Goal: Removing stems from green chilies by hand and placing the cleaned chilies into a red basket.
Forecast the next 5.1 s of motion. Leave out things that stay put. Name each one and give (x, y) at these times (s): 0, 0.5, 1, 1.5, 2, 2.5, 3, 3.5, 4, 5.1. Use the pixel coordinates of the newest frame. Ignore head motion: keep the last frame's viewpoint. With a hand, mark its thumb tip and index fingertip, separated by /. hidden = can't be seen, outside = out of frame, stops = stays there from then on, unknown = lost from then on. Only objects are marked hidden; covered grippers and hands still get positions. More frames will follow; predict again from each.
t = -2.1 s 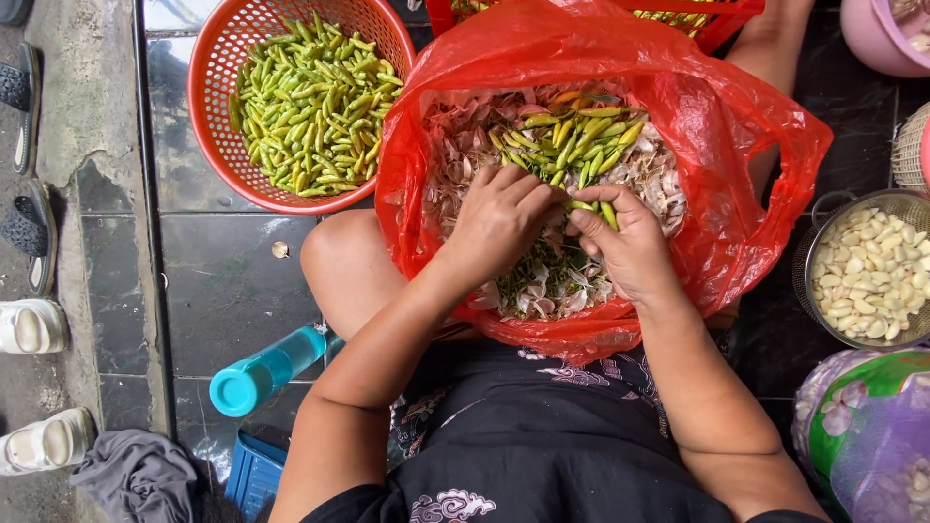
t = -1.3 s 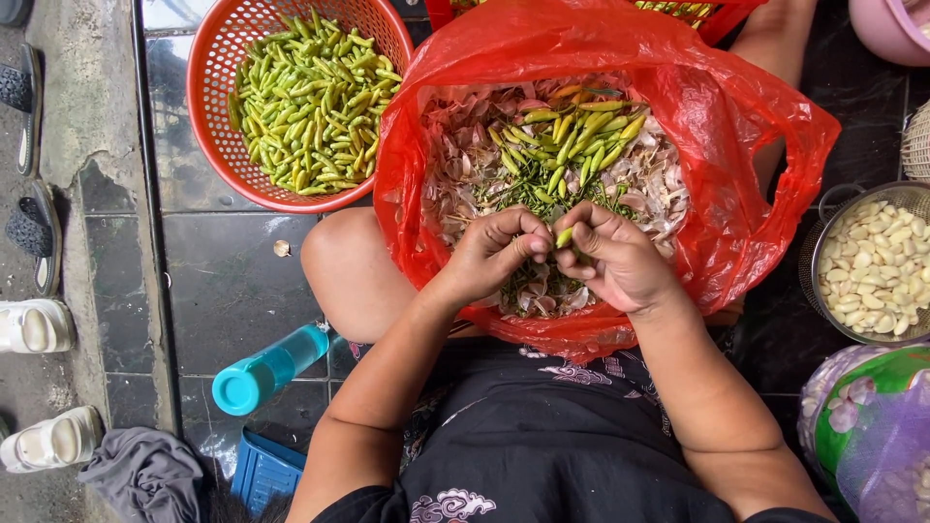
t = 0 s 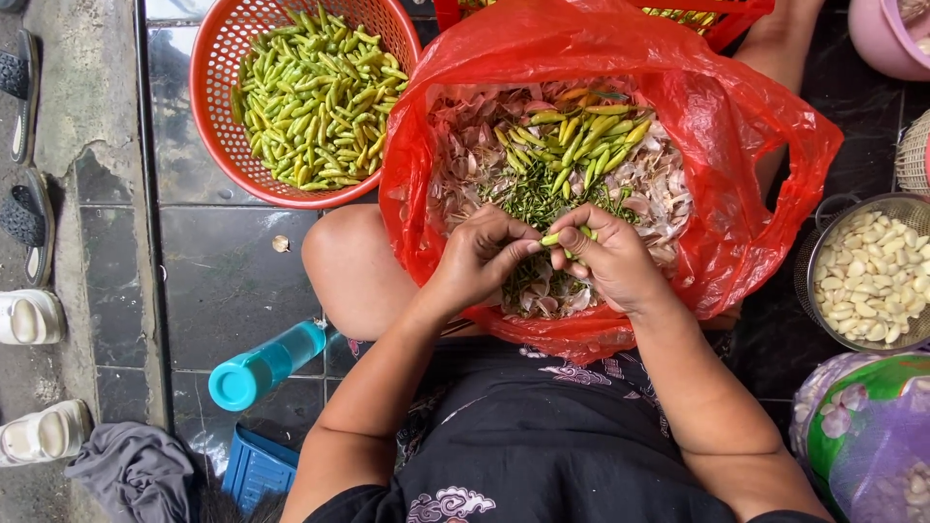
handful of green chilies: (580, 240) (608, 225) (601, 229) (572, 235) (566, 261) (583, 239) (552, 249) (575, 252) (598, 240) (574, 260)
green chili: hidden hidden hidden (521, 165) (521, 165) (521, 165) (521, 165) (521, 165) hidden (555, 245)
left hand: (536, 247)/(534, 245) (498, 177)/(509, 173) (510, 155)/(501, 149) (529, 252)/(524, 252) (536, 263)/(531, 260) (521, 253)/(523, 249) (507, 227)/(514, 237) (513, 250)/(510, 254) (507, 155)/(483, 148) (541, 249)/(540, 251)
right hand: (560, 229)/(555, 229) (619, 206)/(608, 204) (609, 207)/(598, 210) (549, 227)/(540, 222) (546, 231)/(549, 242) (577, 206)/(576, 219) (521, 255)/(526, 245) (565, 250)/(561, 251) (604, 217)/(584, 221) (566, 225)/(555, 237)

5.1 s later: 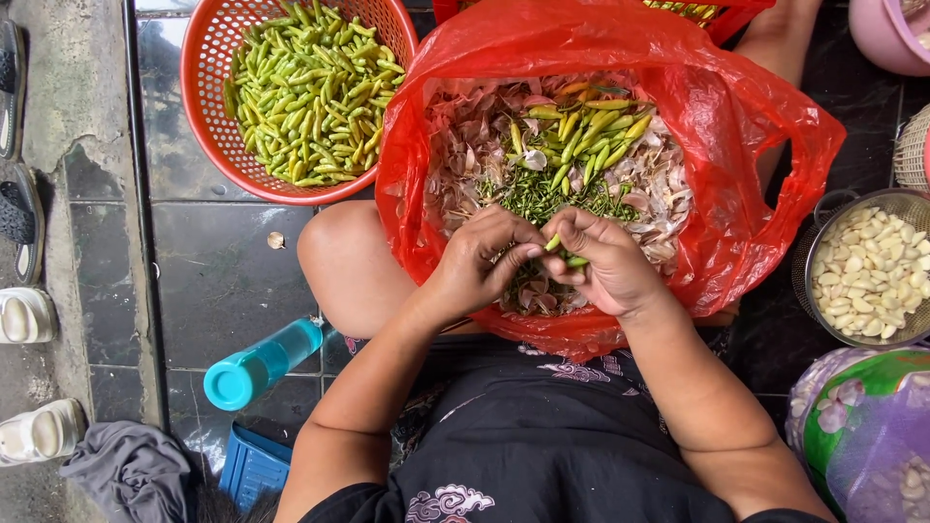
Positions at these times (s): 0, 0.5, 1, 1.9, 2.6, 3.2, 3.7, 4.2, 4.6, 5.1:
handful of green chilies: (573, 257) (593, 229) (587, 240) (604, 238) (590, 243) (567, 239) (593, 242) (586, 235) (573, 230) (581, 249)
yellow-green chili: (516, 137) (525, 164) (535, 192) hidden hidden hidden hidden hidden hidden hidden
green chili: hidden hidden hidden hidden hidden hidden hidden (538, 181) (548, 222) (557, 222)
left hand: (540, 246)/(539, 249) (496, 125)/(514, 105) (513, 206)/(508, 203) (536, 254)/(525, 254) (524, 195)/(533, 168) (510, 212)/(523, 215) (538, 147)/(523, 126) (510, 176)/(512, 183) (532, 229)/(529, 228) (522, 213)/(524, 219)
right hand: (564, 222)/(553, 234) (599, 203)/(590, 200) (573, 213)/(569, 214) (607, 210)/(597, 212) (585, 213)/(580, 213) (544, 234)/(544, 226) (590, 232)/(579, 226) (588, 200)/(568, 212) (544, 226)/(549, 217) (569, 216)/(564, 214)

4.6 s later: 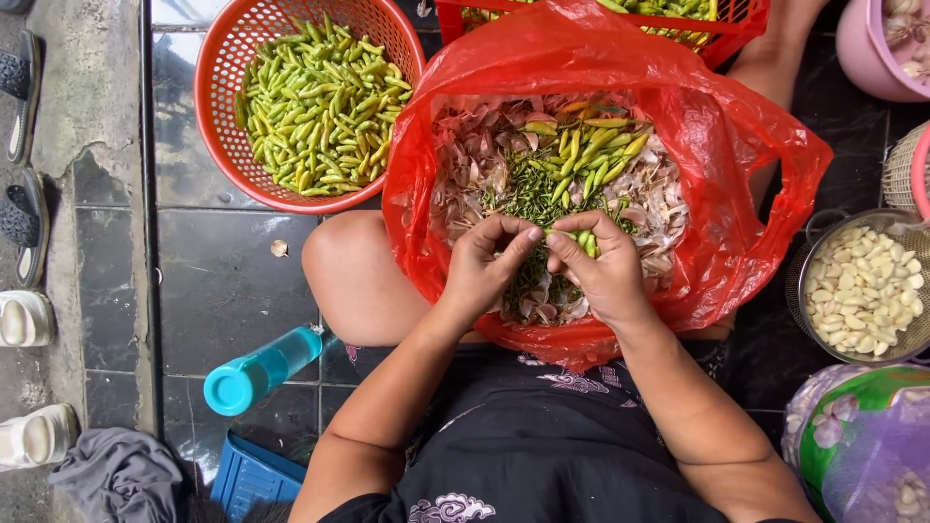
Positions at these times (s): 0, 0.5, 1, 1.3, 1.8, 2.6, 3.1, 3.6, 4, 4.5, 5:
handful of green chilies: (581, 241) (588, 260) (614, 245) (589, 249) (581, 246) (612, 243) (601, 245) (583, 240) (580, 248) (606, 259) (620, 257)
plump green chili: (541, 128) (541, 128) (541, 128) (542, 156) (550, 236) hidden hidden hidden hidden hidden hidden
yellow-green chili: hidden hidden hidden (544, 120) (544, 120) hidden hidden (553, 230) (546, 241) (591, 237) (610, 239)
left hand: (542, 239)/(539, 238) (532, 224)/(534, 229) (516, 124)/(517, 112) (519, 173)/(513, 173) (535, 246)/(533, 245) (551, 119)/(549, 109) (556, 148)/(550, 146) (546, 222)/(542, 227) (538, 228)/(532, 241) (531, 192)/(546, 170) (595, 90)/(572, 100)
right hand: (552, 236)/(558, 228) (577, 227)/(572, 226) (614, 212)/(602, 222) (583, 216)/(574, 214) (565, 231)/(560, 230) (614, 208)/(600, 215) (603, 212)/(593, 209) (555, 240)/(559, 222) (544, 253)/(547, 233) (602, 241)/(578, 219) (618, 241)/(604, 224)

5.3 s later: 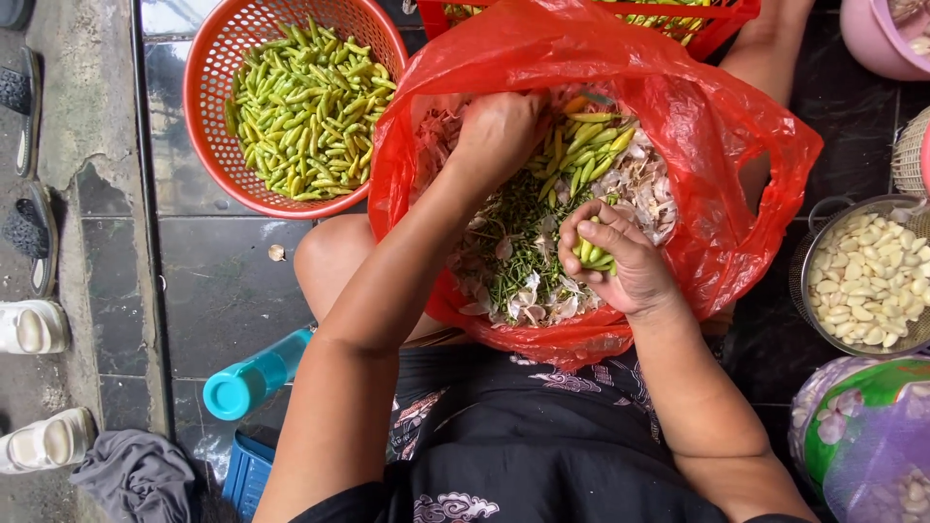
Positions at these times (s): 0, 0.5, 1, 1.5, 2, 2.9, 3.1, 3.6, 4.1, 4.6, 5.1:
handful of green chilies: (594, 251) (573, 248) (572, 246) (573, 246) (624, 238) (579, 241) (581, 242) (595, 251) (615, 247) (606, 240) (573, 245)
pale green chili: hidden (558, 182) (543, 237) (552, 234) hidden hidden hidden hidden hidden hidden hidden
small green chili: hidden hidden hidden hidden hidden (549, 197) (549, 197) (549, 197) (555, 204) (559, 208) (548, 234)
left hand: (533, 105)/(527, 112) (534, 201)/(532, 194) (520, 240)/(522, 240) (512, 239)/(518, 242) (554, 184)/(547, 177) (548, 229)/(544, 228) (548, 237)/(543, 237) (541, 244)/(541, 247) (542, 189)/(537, 187) (545, 208)/(545, 197) (534, 240)/(529, 242)
right hand: (586, 228)/(579, 224) (569, 218)/(557, 210) (542, 243)/(544, 231) (558, 232)/(556, 227) (625, 211)/(620, 202) (553, 242)/(559, 227) (550, 248)/(558, 232) (575, 265)/(569, 251) (603, 234)/(596, 209) (591, 229)/(589, 211) (559, 234)/(559, 224)

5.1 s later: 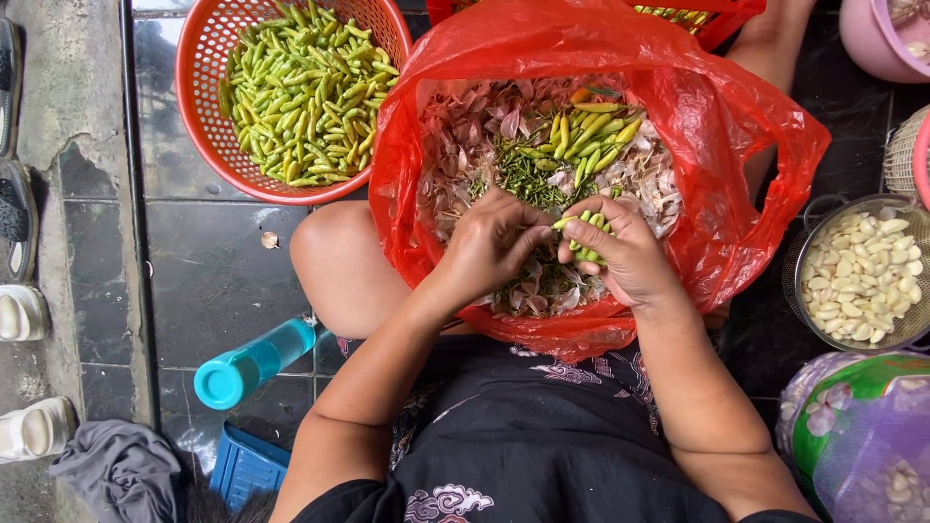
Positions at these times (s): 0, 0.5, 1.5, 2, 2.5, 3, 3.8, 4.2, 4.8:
small bunch of green chilies: hidden hidden hidden hidden (552, 189) (545, 224) (583, 217) (611, 214) (575, 218)
left hand: (547, 230)/(542, 231) (517, 229)/(519, 221) (509, 215)/(516, 198) (536, 172)/(526, 165) (537, 202)/(536, 195) (535, 215)/(537, 216) (554, 247)/(555, 246) (540, 208)/(538, 200) (556, 231)/(548, 232)
right hand: (572, 224)/(571, 214) (569, 199)/(559, 198) (672, 124)/(660, 94) (672, 163)/(665, 144) (560, 204)/(559, 191) (562, 219)/(554, 220) (584, 195)/(573, 208) (601, 189)/(591, 182) (580, 201)/(570, 207)

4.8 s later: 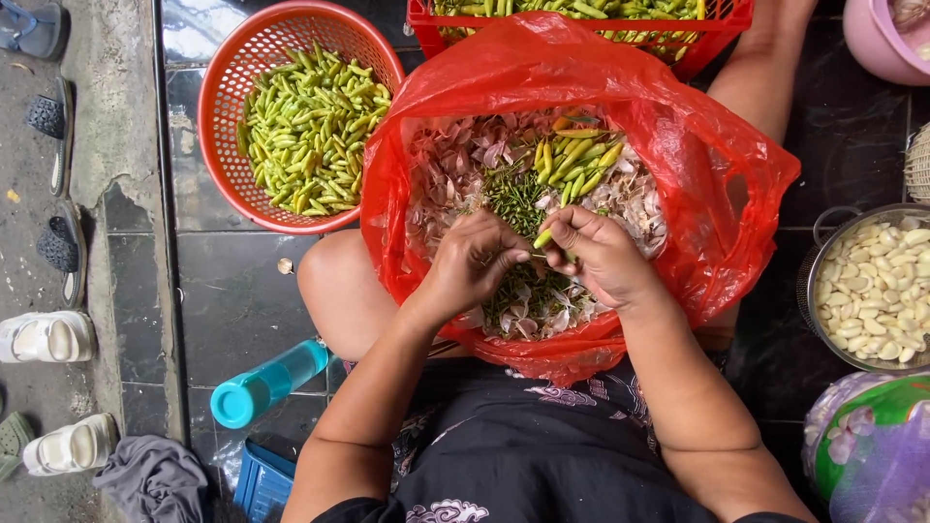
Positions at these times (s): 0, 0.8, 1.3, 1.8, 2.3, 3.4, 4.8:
small bunch of green chilies: (552, 240) (631, 198) (602, 208) (569, 238) (555, 238) (568, 231) (574, 256)
left hand: (528, 254)/(521, 255) (546, 158)/(520, 159) (548, 179)/(534, 174) (531, 243)/(523, 238) (537, 235)/(534, 238) (560, 241)/(545, 218) (534, 217)/(533, 224)
right hand: (556, 224)/(548, 229) (641, 179)/(638, 151) (583, 209)/(581, 189) (541, 236)/(535, 230) (561, 231)/(553, 229) (575, 210)/(560, 195) (567, 226)/(562, 226)

